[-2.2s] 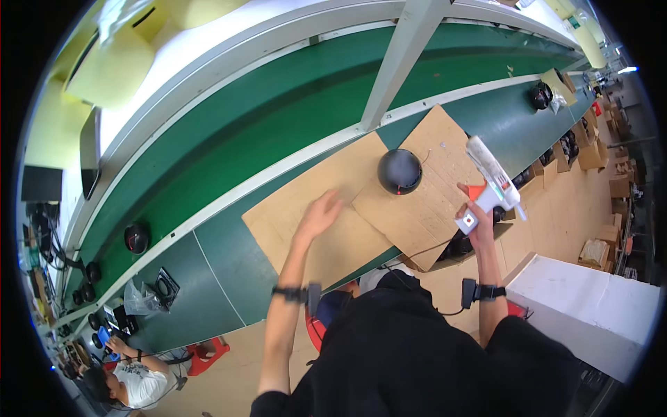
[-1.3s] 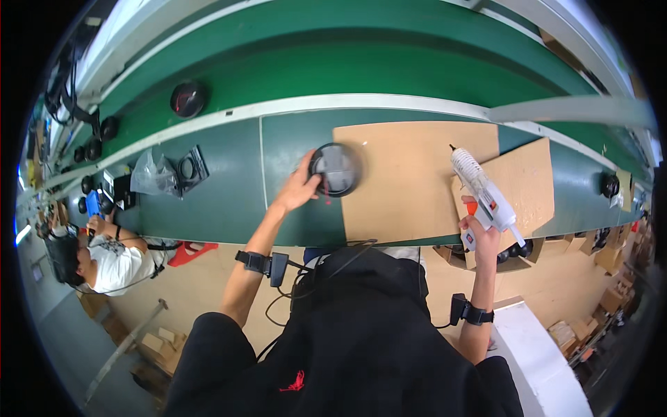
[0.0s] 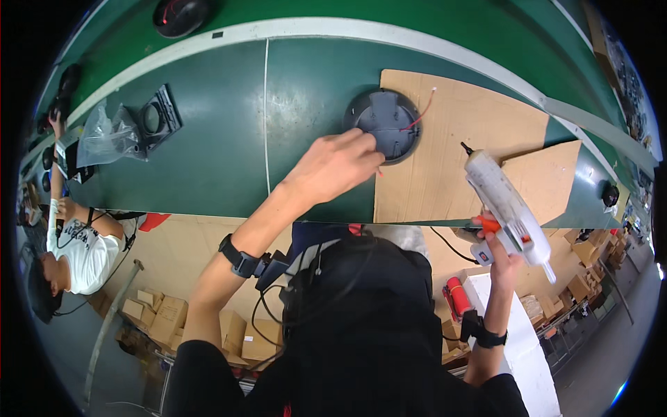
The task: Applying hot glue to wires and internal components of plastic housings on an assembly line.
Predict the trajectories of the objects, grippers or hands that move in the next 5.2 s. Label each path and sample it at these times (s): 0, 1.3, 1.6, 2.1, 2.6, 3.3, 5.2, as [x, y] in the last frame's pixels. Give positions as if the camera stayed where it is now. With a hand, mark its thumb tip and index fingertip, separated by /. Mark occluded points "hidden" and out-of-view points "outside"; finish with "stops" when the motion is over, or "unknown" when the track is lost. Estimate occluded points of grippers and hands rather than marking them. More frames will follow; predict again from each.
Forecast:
white hot glue gun: [504, 206] [434, 199] [437, 198] [442, 195] [445, 195] [457, 210] [460, 206]
round black plastic housing with wires: [382, 126] [382, 126] [379, 124] [383, 118] [382, 115] [390, 125] [391, 109]
left hand: [369, 169]/[379, 158] [392, 106]/[392, 102] [392, 101]/[386, 96] [363, 163]/[363, 153] [363, 157]/[367, 146] [436, 96]/[407, 84] [381, 153]/[398, 140]
right hand: [486, 234]/[490, 211] [424, 212]/[430, 196] [428, 212]/[433, 199] [434, 208]/[436, 197] [439, 212]/[440, 198] [449, 226]/[454, 206] [455, 221]/[460, 206]

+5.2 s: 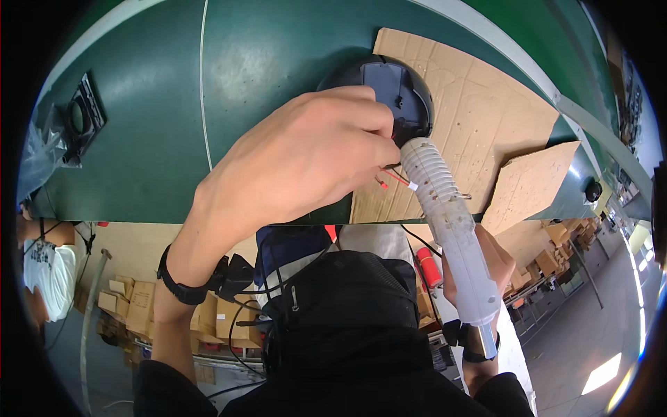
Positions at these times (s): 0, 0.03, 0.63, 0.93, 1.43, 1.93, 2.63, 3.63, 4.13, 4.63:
white hot glue gun: [455, 231] [456, 232] [447, 226] [438, 230] [432, 225] [425, 224] [492, 234] [478, 253] [509, 247] [528, 252]
round black plastic housing with wires: [382, 101] [384, 101] [389, 117] [380, 114] [378, 114] [375, 114] [471, 130] [591, 197] stops
round black plastic housing with wires: hidden hidden hidden hidden outside outside outside outside outside [436, 173]
left hand: [362, 168]/[390, 154] [365, 166]/[393, 153] [391, 100]/[391, 86] [356, 99]/[370, 78] [338, 170]/[349, 52] [344, 168]/[353, 52] [389, 161]/[412, 44] [552, 176]/[566, 165] unknown
right hand: [447, 249]/[456, 233] [448, 248]/[456, 232] [435, 244]/[442, 225] [432, 241]/[439, 226] [423, 229]/[431, 212] [418, 236]/[424, 217] [485, 239]/[483, 216] [479, 255]/[474, 240] [502, 251]/[500, 235] [521, 253]/[518, 239]

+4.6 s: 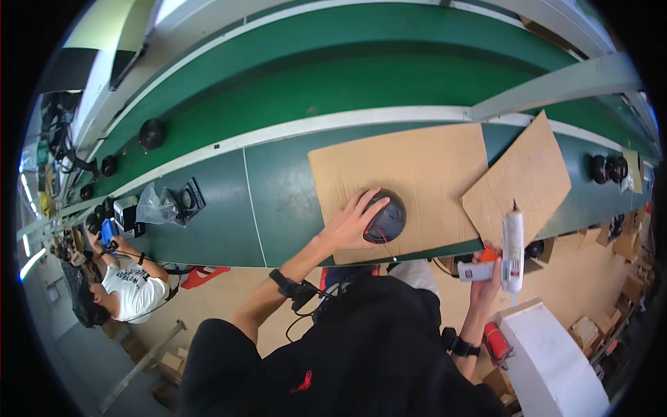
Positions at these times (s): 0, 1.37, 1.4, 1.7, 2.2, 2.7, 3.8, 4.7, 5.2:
white hot glue gun: [510, 253] [514, 271] [513, 269] [514, 262] [514, 266] [542, 191] [499, 196] [408, 215] [393, 207]
round black plastic housing with wires: [380, 216] [346, 189] [346, 189] [359, 186] [432, 162] [409, 160] [409, 160] [376, 189] [383, 193]
brown cardboard sheet: [519, 188] [519, 188] [519, 188] [519, 188] [519, 188] [447, 180] [379, 188] stops
left hand: [375, 242]/[381, 192] [324, 166]/[331, 126] [323, 188]/[333, 140] [360, 213]/[348, 155] [426, 188]/[433, 133] [368, 182]/[362, 174] [292, 198]/[283, 187] [355, 159]/[358, 155] [352, 157]/[356, 155]
right hand: [498, 257]/[494, 246] [507, 274]/[504, 262] [506, 272]/[502, 260] [506, 266]/[502, 253] [508, 268]/[505, 254] [539, 193]/[534, 184] [494, 205]/[490, 191] [402, 232]/[403, 223] [389, 223]/[388, 214]

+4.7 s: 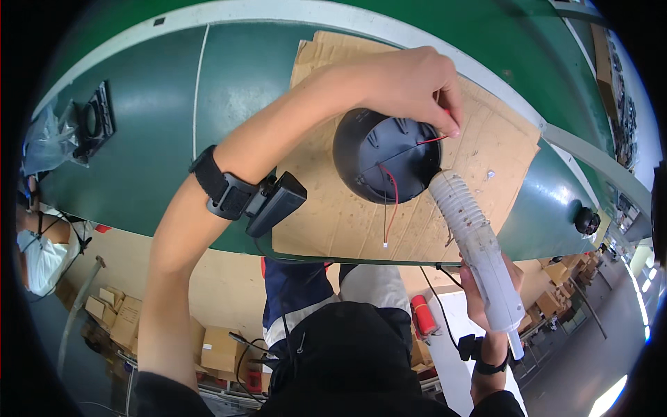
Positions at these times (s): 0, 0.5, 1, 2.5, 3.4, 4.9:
white hot glue gun: [479, 250] [474, 238] [475, 241] [479, 252] [452, 268] [443, 262]
round black plastic housing with wires: [387, 151] [395, 160] [394, 163] [388, 155] [386, 155] [404, 149]
left hand: [448, 133]/[447, 125] [449, 130]/[449, 127] [447, 131]/[450, 126] [357, 199]/[377, 182] [347, 189]/[352, 173] [374, 148]/[386, 126]
right hand: [463, 269]/[468, 256] [459, 258]/[463, 246] [461, 261]/[465, 250] [461, 274]/[467, 250] [440, 280]/[449, 262] [433, 282]/[442, 263]

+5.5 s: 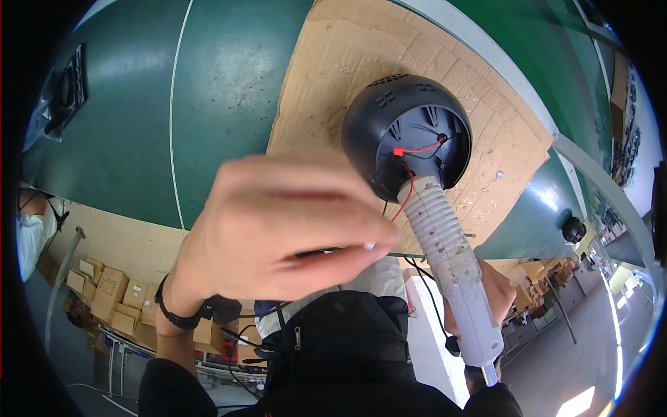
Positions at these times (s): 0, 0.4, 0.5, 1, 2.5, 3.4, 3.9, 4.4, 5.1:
white hot glue gun: [455, 269] [459, 265] [459, 265] [456, 263] [444, 251] [480, 273] [446, 294] [422, 296] [492, 283]
round black plastic housing with wires: [407, 138] [405, 137] [404, 137] [404, 135] [411, 133] [468, 176] [516, 222] [554, 243] [560, 250]
left hand: [367, 241]/[390, 229] [356, 264]/[362, 257] [358, 262]/[363, 256] [357, 261]/[366, 255] [326, 182]/[351, 63] [375, 187]/[383, 44] [498, 229]/[534, 206] [526, 248]/[549, 233] unknown
right hand: [442, 285]/[455, 271] [447, 283]/[458, 258] [450, 282]/[459, 257] [446, 283]/[454, 262] [417, 265]/[424, 248] [477, 270]/[476, 261] [447, 292]/[447, 286] [424, 291]/[423, 283] [483, 287]/[483, 277]

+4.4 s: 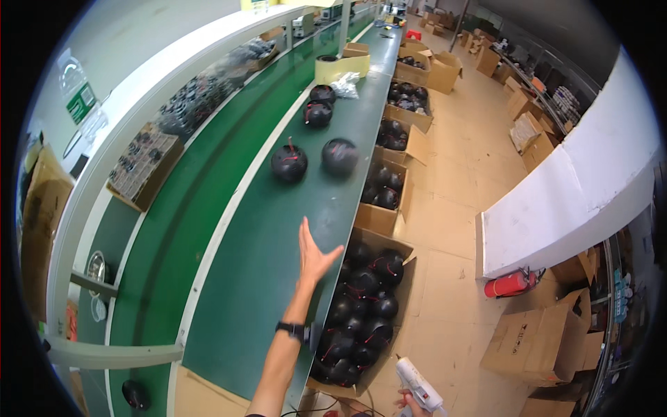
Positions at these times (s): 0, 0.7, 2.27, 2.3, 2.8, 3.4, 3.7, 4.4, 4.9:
white hot glue gun: [419, 388] [319, 395] outside outside stops
round black plastic housing with wires: [339, 156] [351, 125] stops
round black plastic housing with wires: [134, 394] [142, 383] outside outside outside outside outside stops
left hand: [339, 248]/[303, 219] [155, 395]/[125, 395] outside outside outside outside outside outside outside
right hand: [402, 396]/[400, 389] [320, 411]/[316, 402] outside outside outside stops

